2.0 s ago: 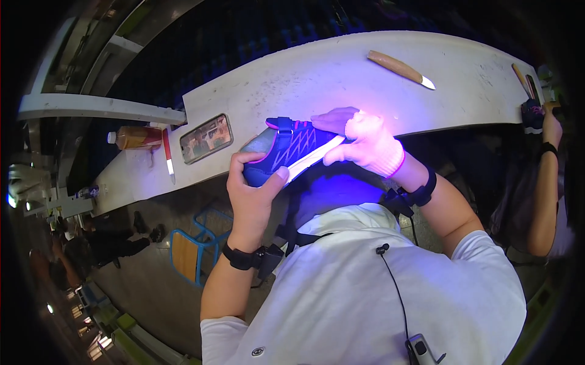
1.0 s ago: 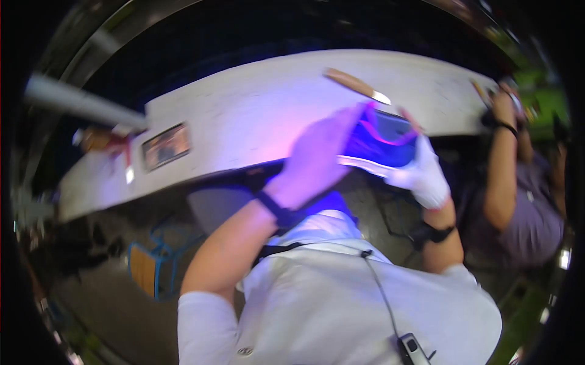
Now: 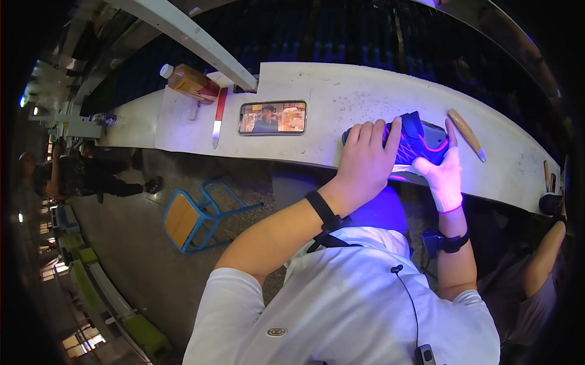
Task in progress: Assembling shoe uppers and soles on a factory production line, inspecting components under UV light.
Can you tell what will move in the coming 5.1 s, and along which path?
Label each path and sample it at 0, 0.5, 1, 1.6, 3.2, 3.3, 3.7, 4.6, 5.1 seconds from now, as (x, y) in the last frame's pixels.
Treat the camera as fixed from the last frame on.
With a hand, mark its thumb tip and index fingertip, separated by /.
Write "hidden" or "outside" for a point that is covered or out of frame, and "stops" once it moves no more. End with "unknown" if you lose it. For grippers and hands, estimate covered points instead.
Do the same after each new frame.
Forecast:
navy shoe upper with pink laces: hidden hidden hidden hidden (391, 130) (406, 137) (375, 136) (380, 131) (395, 145)
white and navy shoe sole: hidden hidden hidden hidden hidden hidden hidden (466, 155) (446, 164)
left hand: (380, 155)/(395, 117) (404, 176)/(399, 118) (408, 160)/(394, 115) (352, 128)/(341, 99) (403, 159)/(415, 130) (410, 164)/(419, 136) (390, 150)/(385, 127) (378, 184)/(394, 171) (404, 166)/(400, 129)

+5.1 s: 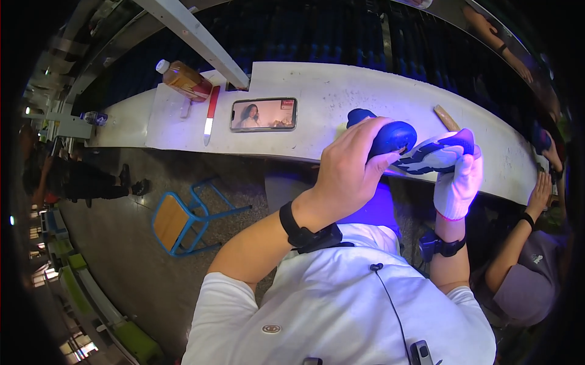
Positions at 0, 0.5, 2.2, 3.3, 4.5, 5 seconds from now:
navy shoe upper with pink laces: (384, 135) (396, 151) (335, 164) (394, 157) (400, 163) (420, 163)
white and navy shoe sole: (434, 155) (412, 181) (334, 197) (395, 188) (403, 194) (425, 185)
left hand: (394, 155)/(388, 119) (386, 176)/(392, 163) (340, 212)/(334, 176) (376, 198)/(392, 157) (404, 203)/(389, 182) (404, 187)/(406, 168)
right hand: (470, 163)/(456, 139) (424, 186)/(425, 173) (345, 201)/(360, 175) (396, 206)/(421, 154) (399, 226)/(416, 173) (443, 190)/(449, 175)

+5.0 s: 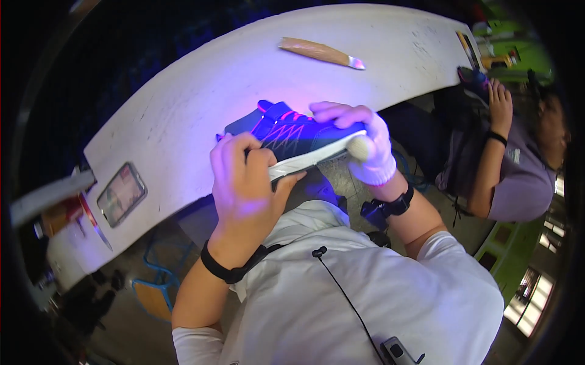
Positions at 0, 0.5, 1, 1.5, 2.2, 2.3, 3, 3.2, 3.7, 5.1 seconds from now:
navy shoe upper with pink laces: (288, 135) (273, 135) (209, 170) (167, 175) (276, 148) (285, 153) (196, 184) (189, 190) hidden hidden
white and navy shoe sole: (311, 158) (293, 154) (247, 143) (187, 137) (280, 107) (290, 111) (226, 195) (228, 225) hidden hidden
left hand: (289, 170)/(269, 160) (284, 170)/(267, 149) (248, 190)/(185, 135) (201, 192)/(156, 161) (287, 175)/(235, 122) (292, 181)/(246, 132) (205, 217)/(178, 202) (197, 268)/(125, 221) (195, 228)/(150, 200) (245, 178)/(223, 154)
right hand: (339, 150)/(338, 124) (317, 148)/(313, 120) (233, 196)/(188, 114) (161, 69)/(149, 94) (289, 94)/(209, 79) (300, 116)/(215, 84) (240, 198)/(208, 139) (258, 158)/(219, 127) unknown

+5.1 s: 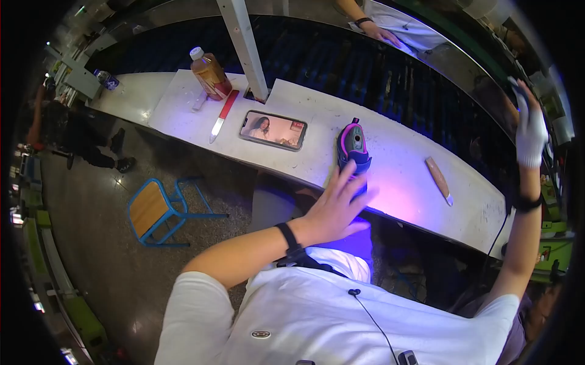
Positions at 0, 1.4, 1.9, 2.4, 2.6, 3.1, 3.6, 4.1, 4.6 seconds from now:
navy shoe upper with pink laces: (354, 157) (378, 190) (373, 191) (337, 188) (327, 188) (312, 191) (374, 191) (386, 195) (391, 198)
white and navy shoe sole: (519, 102) (379, 223) (373, 224) (332, 217) (327, 217) (318, 213) (373, 217) (384, 218) (391, 220)
left hand: (360, 207)/(373, 183) (371, 231)/(353, 211) (370, 224)/(370, 197) (339, 240)/(338, 195) (320, 230)/(320, 195) (312, 221)/(295, 175) (351, 224)/(368, 187) (363, 230)/(366, 207) (386, 235)/(375, 213)
right hand: (522, 106)/(525, 93) (376, 229)/(397, 222) (356, 228)/(385, 221) (339, 215)/(355, 205) (337, 212)/(352, 198) (326, 207)/(335, 200) (365, 228)/(398, 196) (388, 237)/(410, 195) (391, 236)/(412, 196)

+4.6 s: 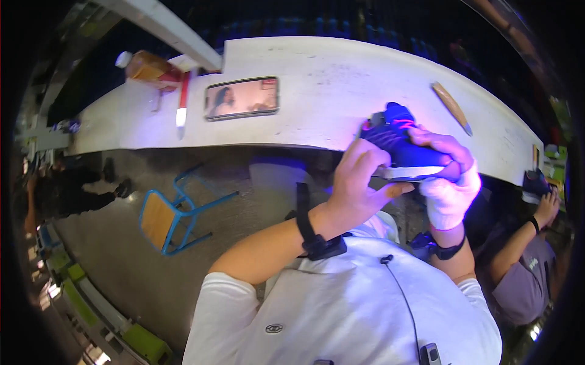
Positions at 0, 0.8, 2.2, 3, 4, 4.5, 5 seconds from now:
navy shoe upper with pink laces: (400, 144) (414, 148) (358, 108) (380, 83) (350, 158) (385, 150) hidden
white and navy shoe sole: (407, 172) (425, 184) (403, 106) (407, 94) (362, 186) (403, 184) hidden
left hand: (404, 188)/(384, 166) (412, 189)/(401, 165) (384, 138)/(350, 76) (392, 107)/(359, 75) (365, 212)/(343, 151) (376, 201)/(367, 130) (326, 171)/(310, 132)
right hand: (412, 198)/(428, 140) (436, 195)/(452, 163) (398, 79)/(377, 60) (397, 40)/(381, 44) (351, 204)/(366, 120) (404, 153)/(420, 135) unknown

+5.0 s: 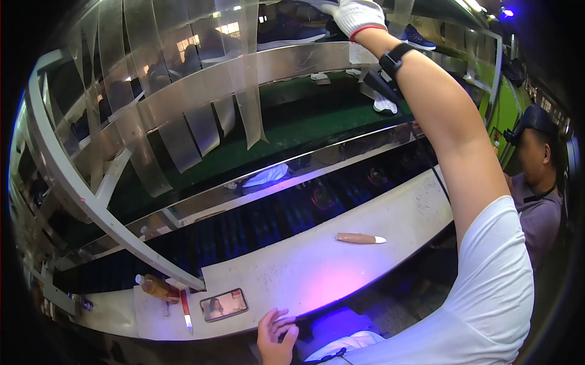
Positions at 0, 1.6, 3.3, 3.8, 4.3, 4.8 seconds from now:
navy shoe upper with pink laces: hidden (304, 277) (307, 305) (290, 311) (283, 321) (277, 328)
white and navy shoe sole: hidden (373, 104) (321, 325) (299, 329) (292, 341) (292, 339)
left hand: (291, 328)/(273, 310) (333, 292)/(321, 274) (316, 335)/(293, 333) (270, 325)/(273, 319) (300, 344)/(280, 332) (286, 347)/(257, 327)
right hand: (335, 4)/outside (379, 108)/(381, 97) (323, 332)/(335, 313) (310, 329)/(312, 318) (309, 332)/(307, 320) (296, 333)/(298, 324)

